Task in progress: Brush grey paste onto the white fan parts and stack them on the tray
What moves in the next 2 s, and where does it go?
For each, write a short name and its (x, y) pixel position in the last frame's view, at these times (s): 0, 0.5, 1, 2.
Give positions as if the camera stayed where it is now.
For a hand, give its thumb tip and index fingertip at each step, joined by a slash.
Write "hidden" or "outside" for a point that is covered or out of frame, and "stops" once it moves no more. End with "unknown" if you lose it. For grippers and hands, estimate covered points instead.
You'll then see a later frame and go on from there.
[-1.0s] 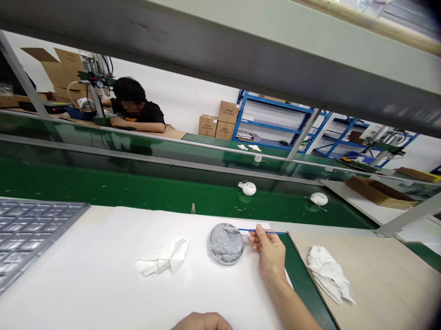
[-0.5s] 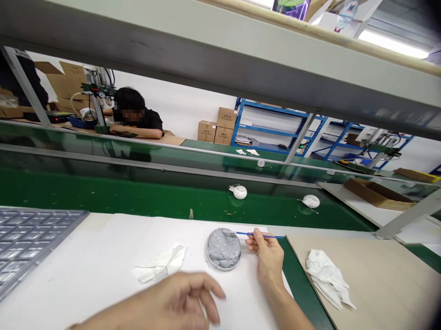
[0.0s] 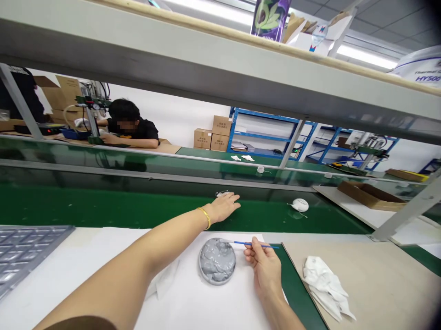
thin blue brush: (251, 244) (249, 245) (250, 244) (223, 281)
round white fan part: (224, 194) (204, 203) (156, 224) (167, 315)
left hand: (231, 210)/(239, 207) (220, 199)/(222, 193) (171, 233)/(160, 211) outside/(188, 282)
right hand: (252, 238)/(252, 243) (251, 238)/(250, 243) (252, 237)/(251, 243) (231, 268)/(227, 277)

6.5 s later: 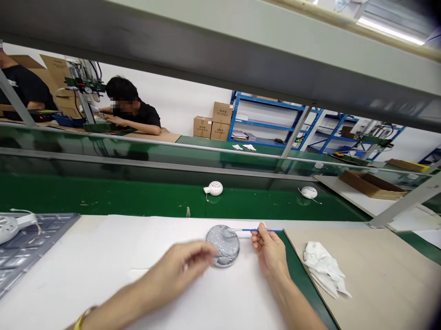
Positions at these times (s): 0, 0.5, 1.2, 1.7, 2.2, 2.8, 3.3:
thin blue brush: (256, 230) (255, 232) (256, 231) (236, 258) (237, 263) (244, 266) (244, 265)
round white fan part: (215, 188) (200, 187) (169, 235) (189, 297) (183, 295) (180, 294) (176, 297)
left hand: (211, 260)/(218, 260) (217, 197)/(220, 189) (176, 245)/(172, 218) (201, 327)/(202, 264) (196, 326)/(198, 265) (191, 327)/(194, 264) outside/(193, 265)
right hand: (259, 223)/(259, 232) (260, 225)/(259, 232) (260, 226)/(259, 231) (249, 248)/(245, 254) (246, 253)/(240, 259) (253, 259)/(248, 264) (254, 257)/(250, 263)

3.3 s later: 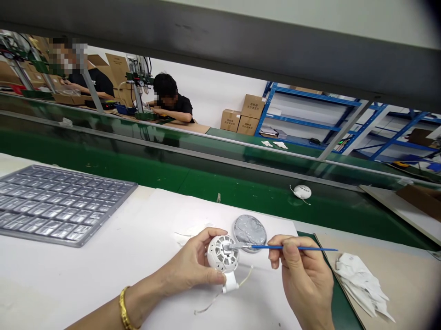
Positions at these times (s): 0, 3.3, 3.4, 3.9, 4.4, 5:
thin blue brush: (278, 247) (291, 226) (296, 229) (291, 230) (281, 222) (282, 222)
round white fan part: (223, 254) (90, 179) (90, 179) hidden hidden hidden
round white fan part: (302, 192) (302, 192) (302, 192) (261, 176) (234, 166) (243, 228)
right hand: (290, 243)/(284, 247) (301, 222)/(296, 228) (301, 223)/(296, 228) (291, 225)/(286, 228) (280, 219)/(277, 222) (287, 215)/(282, 222)

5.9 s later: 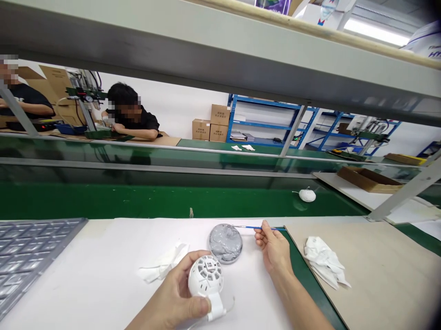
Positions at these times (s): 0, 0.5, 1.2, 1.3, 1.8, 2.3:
thin blue brush: (258, 227) (257, 229) (257, 228) (254, 231) (241, 253) (246, 262)
round white fan part: (206, 278) (202, 274) (196, 271) (195, 271) (195, 274) (193, 278)
left hand: (209, 303)/(211, 256) (208, 297)/(204, 254) (206, 295)/(200, 253) (207, 292)/(200, 252) (207, 302)/(201, 254) (205, 305)/(203, 256)
right hand: (262, 220)/(262, 228) (256, 223)/(255, 228) (261, 222)/(260, 227) (259, 224)/(258, 230) (249, 246)/(243, 251) (249, 255)/(247, 258)

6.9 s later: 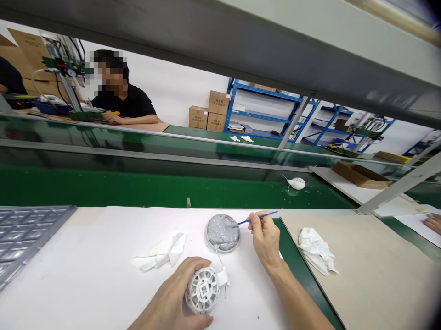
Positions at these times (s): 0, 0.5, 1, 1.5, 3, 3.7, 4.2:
thin blue brush: (254, 218) (257, 217) (256, 219) (255, 217) (253, 225) (238, 250) (237, 245)
round white fan part: (203, 290) (203, 290) (203, 290) (203, 289) (195, 266) (192, 273) (190, 274)
left hand: (200, 318)/(212, 270) (202, 315)/(211, 269) (202, 316)/(212, 271) (200, 313)/(209, 268) (202, 289)/(200, 249) (202, 295)/(200, 251) (200, 296)/(200, 252)
right hand: (254, 214)/(251, 220) (261, 209)/(258, 216) (257, 213)/(254, 219) (264, 211)/(259, 218) (261, 217)/(260, 227) (241, 239)/(241, 249) (239, 231)/(242, 244)

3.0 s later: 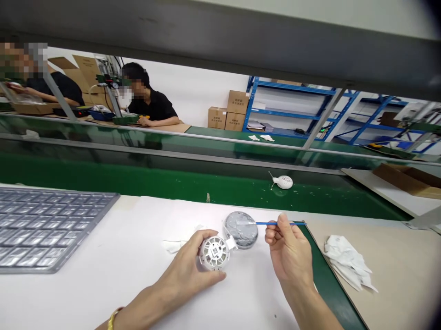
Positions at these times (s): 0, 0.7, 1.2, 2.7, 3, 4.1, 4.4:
thin blue brush: (271, 223) (256, 245) (255, 239) (276, 220) (278, 220) (281, 222) (275, 218)
round white fan part: (214, 253) (212, 258) (211, 259) hidden (49, 202) (49, 202) hidden
round white fan part: (285, 182) (285, 182) (285, 182) (285, 182) (285, 182) (207, 162) (210, 201)
right hand: (281, 215)/(279, 225) (259, 234)/(259, 245) (257, 226)/(260, 239) (282, 216)/(281, 219) (284, 215)/(282, 220) (281, 219)/(277, 222) (274, 216)/(270, 219)

